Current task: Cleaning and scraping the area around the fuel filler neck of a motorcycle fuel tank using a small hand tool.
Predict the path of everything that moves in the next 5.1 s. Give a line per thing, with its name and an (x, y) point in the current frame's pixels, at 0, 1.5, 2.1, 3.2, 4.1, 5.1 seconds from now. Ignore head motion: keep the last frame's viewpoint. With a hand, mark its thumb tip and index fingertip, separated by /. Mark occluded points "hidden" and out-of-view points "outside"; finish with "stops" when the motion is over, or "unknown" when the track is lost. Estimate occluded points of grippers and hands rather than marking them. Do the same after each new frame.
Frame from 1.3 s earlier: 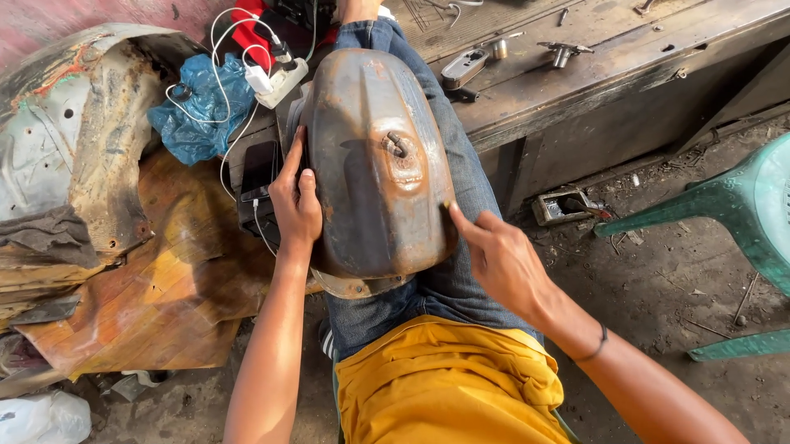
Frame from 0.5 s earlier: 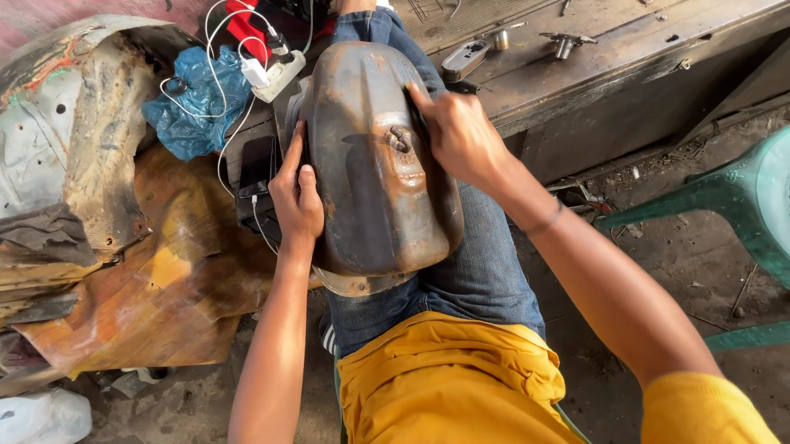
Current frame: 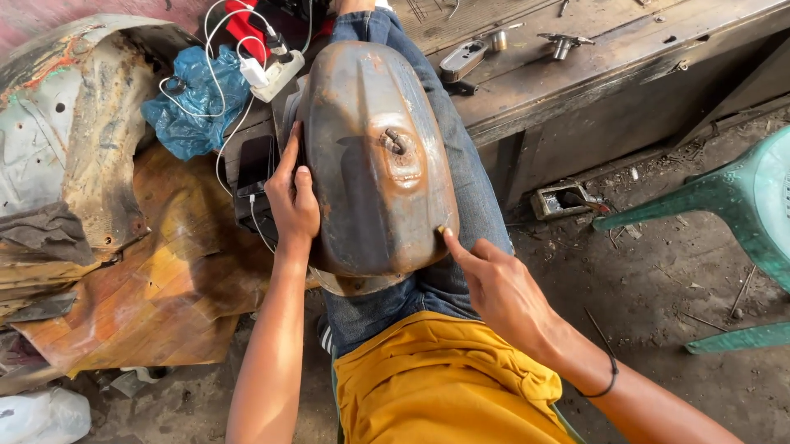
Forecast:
yellow-handled scraper tool: (475, 255) (492, 239) (439, 102) hidden (455, 127) (462, 116)
right hand: (472, 267)/(444, 233) (482, 245)/(461, 215) (431, 103)/(407, 81) (406, 47)/(404, 40) (433, 117)/(429, 118) (438, 106)/(435, 107)

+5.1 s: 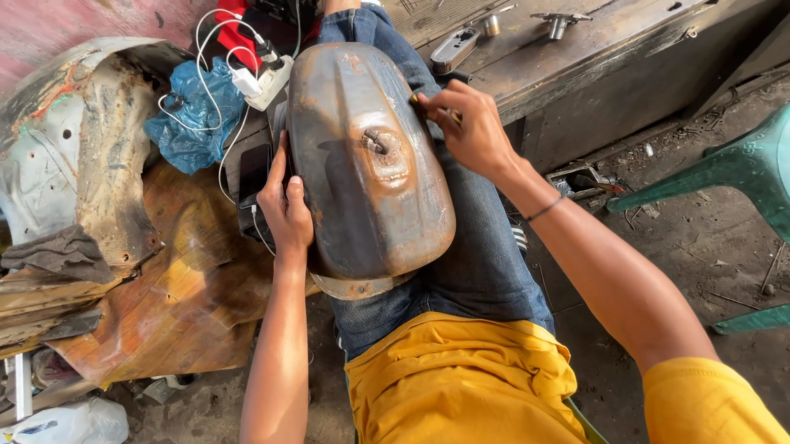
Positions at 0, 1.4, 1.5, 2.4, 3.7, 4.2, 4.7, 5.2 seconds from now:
yellow-handled scraper tool: (452, 116) (467, 159) (459, 133) (499, 230) (492, 223) (445, 81) (489, 216) (487, 206)
right hand: (427, 108)/(423, 109) (442, 145)/(438, 147) (435, 124)/(432, 126) (469, 218)/(451, 220) (454, 210)/(436, 208) (399, 75)/(386, 69) (452, 200)/(433, 206) (450, 194)/(434, 200)

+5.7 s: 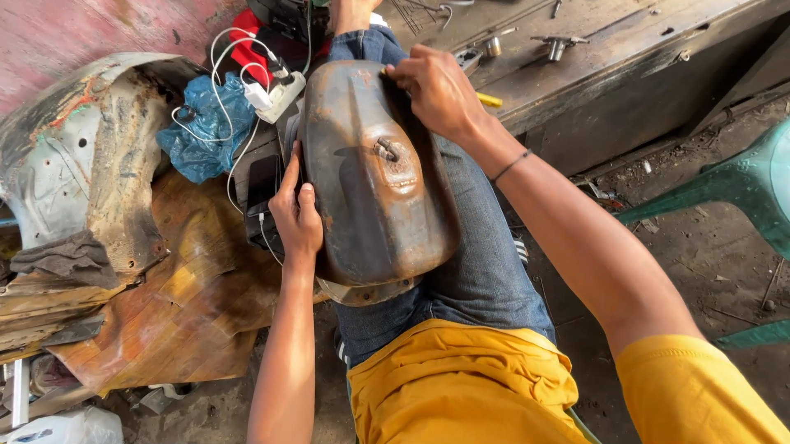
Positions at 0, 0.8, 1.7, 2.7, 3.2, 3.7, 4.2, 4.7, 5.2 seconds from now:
yellow-handled scraper tool: (444, 88) (495, 275) (444, 109) (471, 165) (446, 129) (493, 293) (462, 137) (476, 173) (483, 213)
right hand: (402, 80)/(389, 78) (464, 260)/(444, 250) (402, 91)/(393, 91) (426, 144)/(416, 152) (414, 114)/(402, 110) (460, 276)/(436, 264) (419, 121)/(412, 128) (439, 154)/(425, 158) (440, 193)/(440, 199)

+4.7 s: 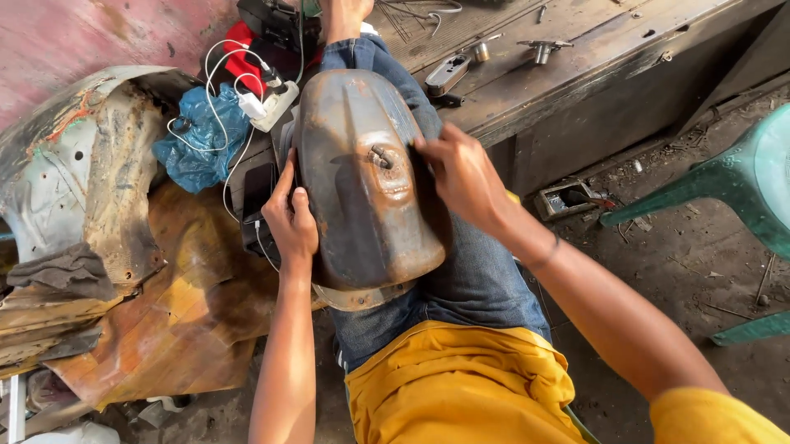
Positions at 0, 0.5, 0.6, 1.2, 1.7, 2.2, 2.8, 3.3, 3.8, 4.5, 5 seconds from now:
rusty metal fuel tank: (369, 181) (365, 181) (365, 179) (365, 182) (363, 181) (363, 181) (368, 183) (373, 186) (359, 190) (477, 223) (463, 233)
yellow-handled scraper tool: (468, 173) (477, 211) (465, 169) (450, 132) (485, 221) (424, 82) (493, 252) (501, 256) (507, 259) (560, 295) (606, 220)
left hand: (303, 189)/(294, 149) (300, 189)/(291, 148) (300, 189)/(289, 147) (298, 190)/(291, 155) (296, 192)/(288, 153) (294, 192)/(286, 153) (298, 194)/(293, 156) (287, 189)/(276, 182) (265, 192)/(290, 226) (395, 180)/(410, 210) (393, 196)/(409, 218)
right hand: (431, 156)/(417, 160) (434, 194)/(434, 200) (414, 148)/(420, 159) (407, 121)/(402, 122) (444, 208)/(437, 215) (379, 79)/(376, 83) (460, 241)/(438, 245) (485, 219)/(469, 213) (493, 221)/(477, 211) (570, 256)/(549, 248) (611, 226)/(595, 209)

